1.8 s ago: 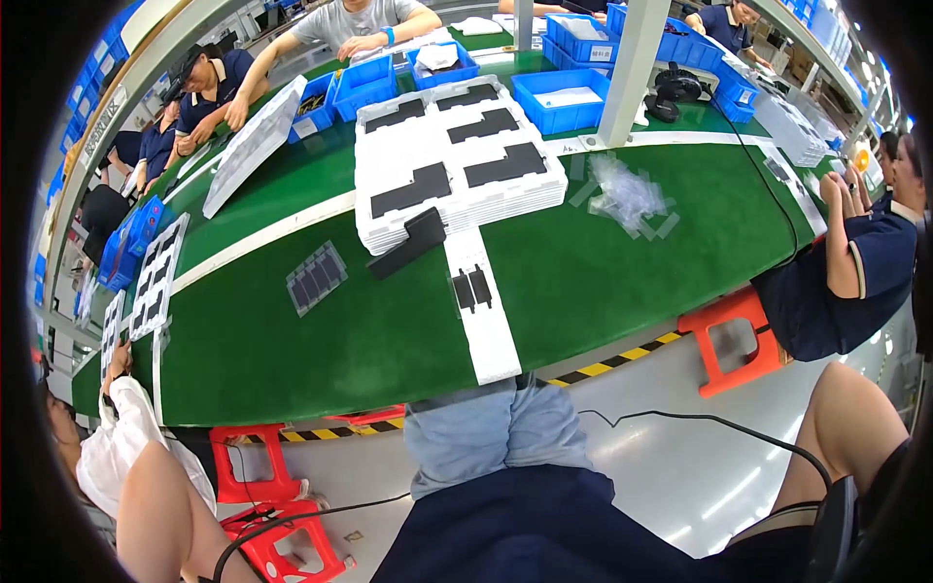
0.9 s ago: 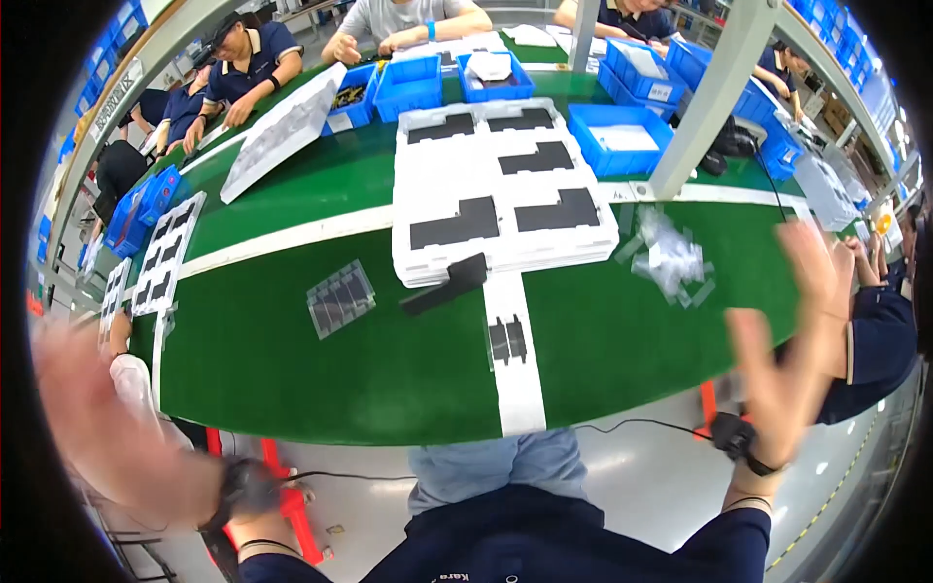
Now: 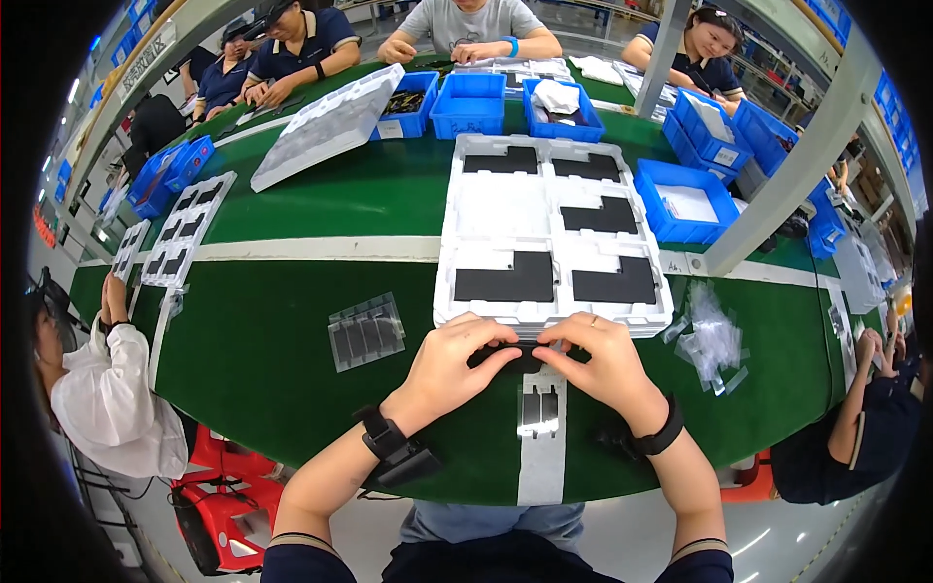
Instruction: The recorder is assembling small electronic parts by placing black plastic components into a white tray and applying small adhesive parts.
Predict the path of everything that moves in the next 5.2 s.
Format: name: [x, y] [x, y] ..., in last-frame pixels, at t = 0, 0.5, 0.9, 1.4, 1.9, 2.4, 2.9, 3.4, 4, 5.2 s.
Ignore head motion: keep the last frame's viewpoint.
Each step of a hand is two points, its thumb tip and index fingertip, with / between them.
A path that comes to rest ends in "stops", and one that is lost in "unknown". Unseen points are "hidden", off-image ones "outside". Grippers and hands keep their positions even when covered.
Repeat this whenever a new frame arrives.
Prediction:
black L-shaped component: [519, 356] [520, 356] [522, 356] [525, 355] [524, 353] [513, 354] [501, 356] [515, 386] [610, 419] [596, 413]
black adhesive strip on clear backing: [539, 410] [539, 410] [539, 410] [539, 410] [539, 410] [539, 410] [539, 410] [541, 410] [543, 410] [545, 442]
left hand: [515, 351]/[511, 338] [507, 345]/[505, 334] [510, 347]/[508, 337] [514, 351]/[513, 335] [510, 348]/[511, 335] [487, 330]/[452, 261] [490, 329]/[481, 330] [497, 349]/[490, 353] [534, 421]/[547, 390] [535, 457]/[550, 425]
right hand: [543, 352]/[549, 339] [541, 347]/[546, 339] [538, 350]/[544, 341] [539, 351]/[544, 338] [541, 348]/[545, 340] [542, 356]/[542, 315] [537, 363]/[540, 327] [582, 388]/[557, 352] [593, 474]/[598, 449] [578, 476]/[573, 457]

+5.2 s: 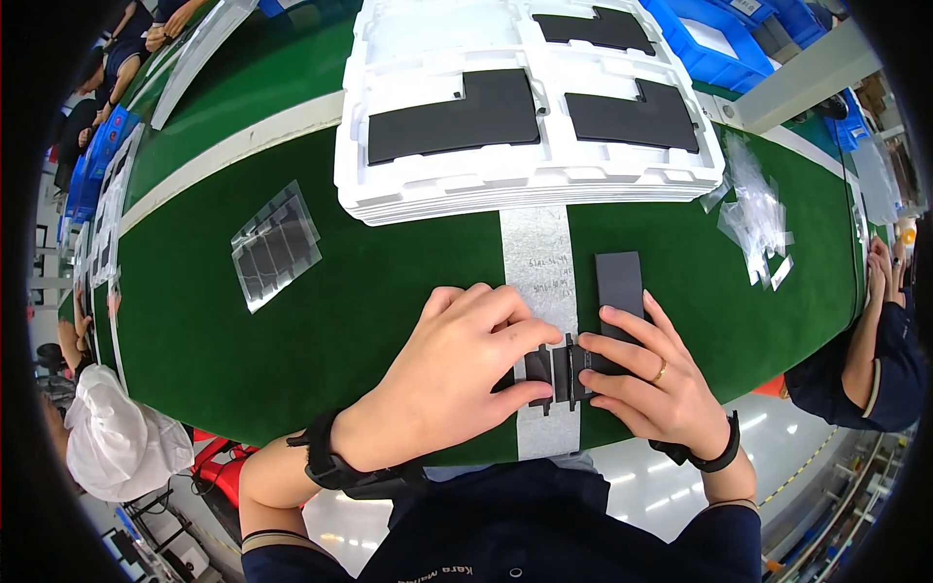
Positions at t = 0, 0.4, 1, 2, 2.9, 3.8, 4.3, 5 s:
black L-shaped component: [618, 318] [617, 319] [616, 312] [511, 224] [516, 241] [522, 287] [516, 274] [497, 300]
black adhesive strip on clear backing: [551, 373] [551, 374] [558, 340] [485, 207] [496, 229] [504, 216] [534, 205] [529, 241]
left hand: [538, 391]/[555, 344] [537, 395]/[554, 345] [567, 390]/[535, 231] [480, 225]/[474, 194] [488, 239]/[471, 215] [485, 256]/[483, 236] [484, 250]/[482, 217] [463, 256]/[468, 249]
right hand: [597, 405]/[589, 383] [597, 405]/[589, 385] [585, 376]/[601, 358] [529, 219]/[523, 200] [542, 236]/[553, 235] [525, 245]/[530, 244] [523, 261]/[560, 267] [505, 287]/[541, 290]

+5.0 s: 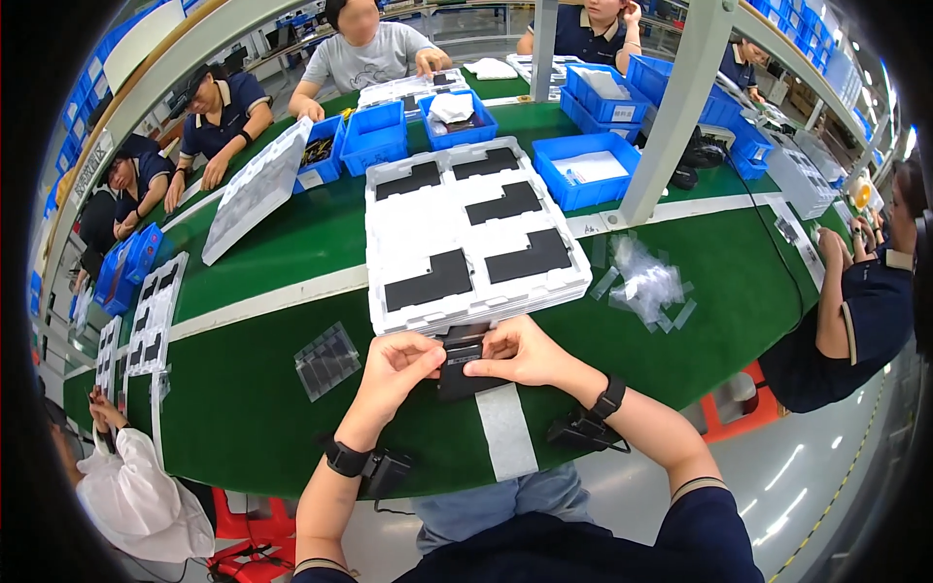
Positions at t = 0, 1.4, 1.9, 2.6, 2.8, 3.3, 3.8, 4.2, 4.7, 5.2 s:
black L-shaped component: [464, 376] [466, 345] [468, 361] [473, 360] [471, 366] [454, 374] [448, 321] [449, 331] [438, 291] [419, 222]
black adhesive strip on clear backing: [466, 335] [520, 277] stops
left hand: [441, 352]/[444, 349] [443, 335]/[445, 332] [447, 343]/[453, 335] [454, 348]/[455, 338] [454, 351]/[455, 344] [440, 350]/[443, 350] [435, 338]/[438, 318] [417, 319]/[424, 311] [371, 269]/[376, 268] [365, 213]/[359, 217]
right hand: [467, 368]/[491, 370] [473, 334]/[465, 307] [475, 345]/[467, 313] [486, 325]/[475, 320] [477, 325]/[469, 336] [484, 367]/[468, 351] [483, 324]/[484, 310] [481, 329]/[470, 293] [492, 305]/[493, 269] [474, 309]/[458, 297]

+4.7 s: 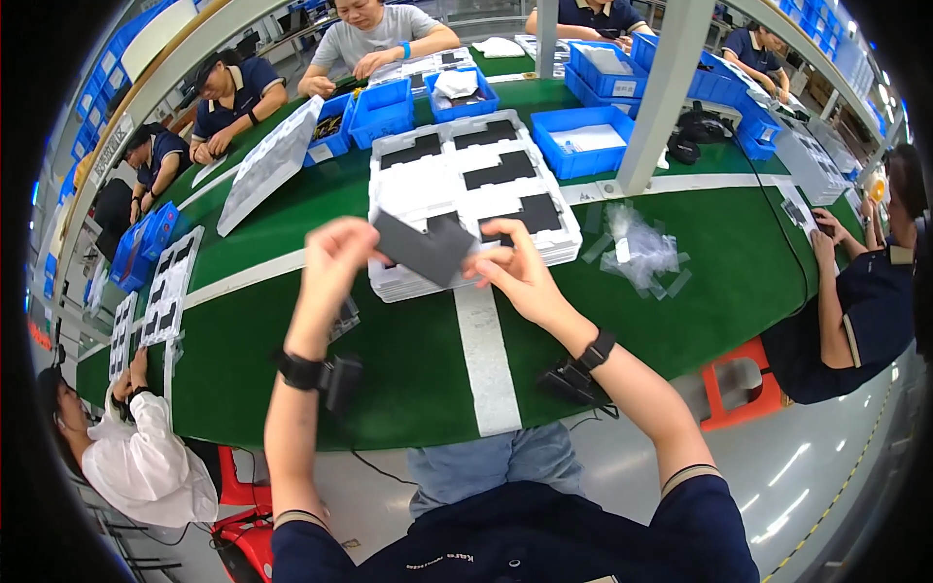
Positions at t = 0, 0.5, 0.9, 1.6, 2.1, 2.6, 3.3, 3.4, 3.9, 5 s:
black L-shaped component: [426, 252] [413, 191] stops
black adhesive strip on clear backing: [504, 238] [504, 238] [504, 238] [445, 286] [443, 300] [442, 305] [445, 298] [447, 298] [447, 295] [454, 303]
left hand: [362, 230]/[368, 231] [364, 184]/[359, 188] [417, 233]/[409, 208] [407, 283]/[407, 278] [404, 303]/[409, 299] [439, 318]/[435, 299] [441, 311]/[438, 305] [444, 312]/[440, 305] [444, 311]/[443, 302] [445, 308]/[441, 311]
right hand: [475, 264]/[478, 231] [459, 269]/[445, 258] [450, 288]/[453, 295] [443, 331]/[467, 335] [452, 332]/[456, 333] [457, 308]/[447, 292] [456, 303]/[456, 287] [457, 303]/[457, 287] [459, 298]/[463, 289] [463, 298]/[470, 299]

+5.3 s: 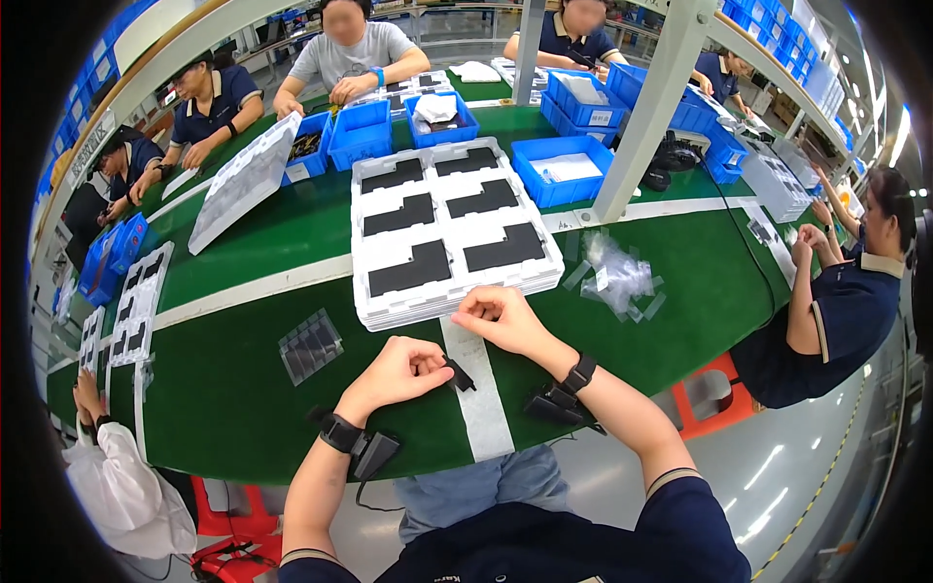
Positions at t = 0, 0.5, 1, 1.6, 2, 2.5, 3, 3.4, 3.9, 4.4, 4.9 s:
left hand: [449, 372]/[439, 372] [441, 359]/[439, 337] [431, 337]/[430, 317] [437, 343]/[438, 324] [436, 344]/[437, 323] [431, 340]/[432, 319] [429, 336]/[430, 325] [430, 341]/[429, 327] [425, 331]/[420, 303] [421, 326]/[420, 303] [423, 331]/[423, 313]
right hand: [454, 321]/[461, 321] [456, 319]/[461, 320] [449, 341]/[457, 337] [452, 341]/[452, 326] [452, 342]/[448, 324] [451, 342]/[440, 316] [452, 340]/[447, 322] [452, 339]/[446, 323] [459, 326]/[449, 304] [461, 323]/[450, 299] [459, 327]/[448, 289]

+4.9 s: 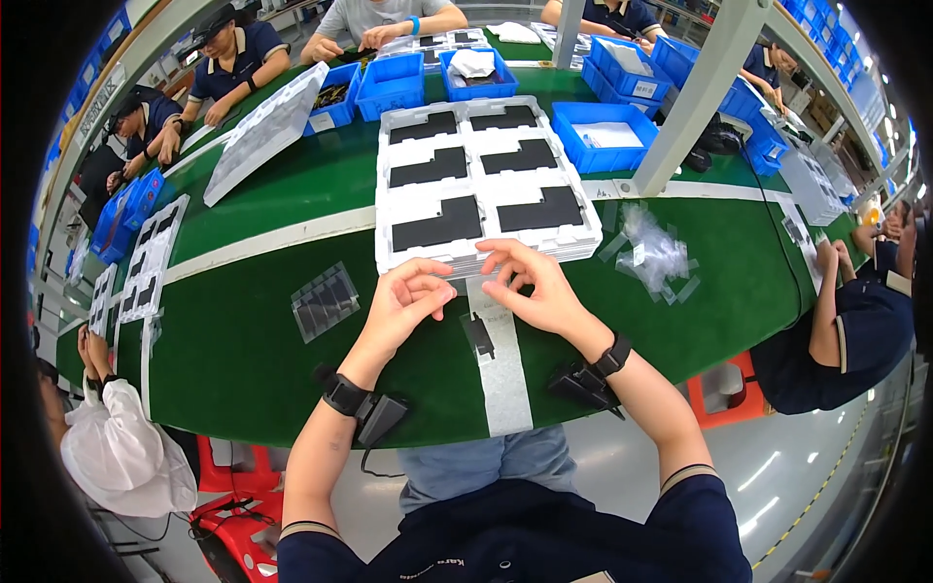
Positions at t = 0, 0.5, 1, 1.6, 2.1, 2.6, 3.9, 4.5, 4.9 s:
clear film strip: [465, 281] [470, 297] [470, 312] [469, 313] [469, 310] [462, 308] [467, 308] [466, 310] [467, 319]
left hand: [448, 291]/[450, 271] [461, 300]/[462, 291] [466, 305]/[465, 311] [465, 301]/[465, 310] [464, 297]/[467, 304] [456, 292]/[457, 297] [459, 301]/[460, 306] [460, 299]/[463, 308] [460, 300]/[465, 313]
right hand: [488, 288]/[478, 247] [481, 296]/[474, 284] [478, 309]/[480, 303] [476, 314]/[484, 310] [478, 303]/[482, 302] [506, 261]/[483, 241] [486, 281]/[478, 283] [474, 307]/[475, 300] [476, 315]/[482, 311]

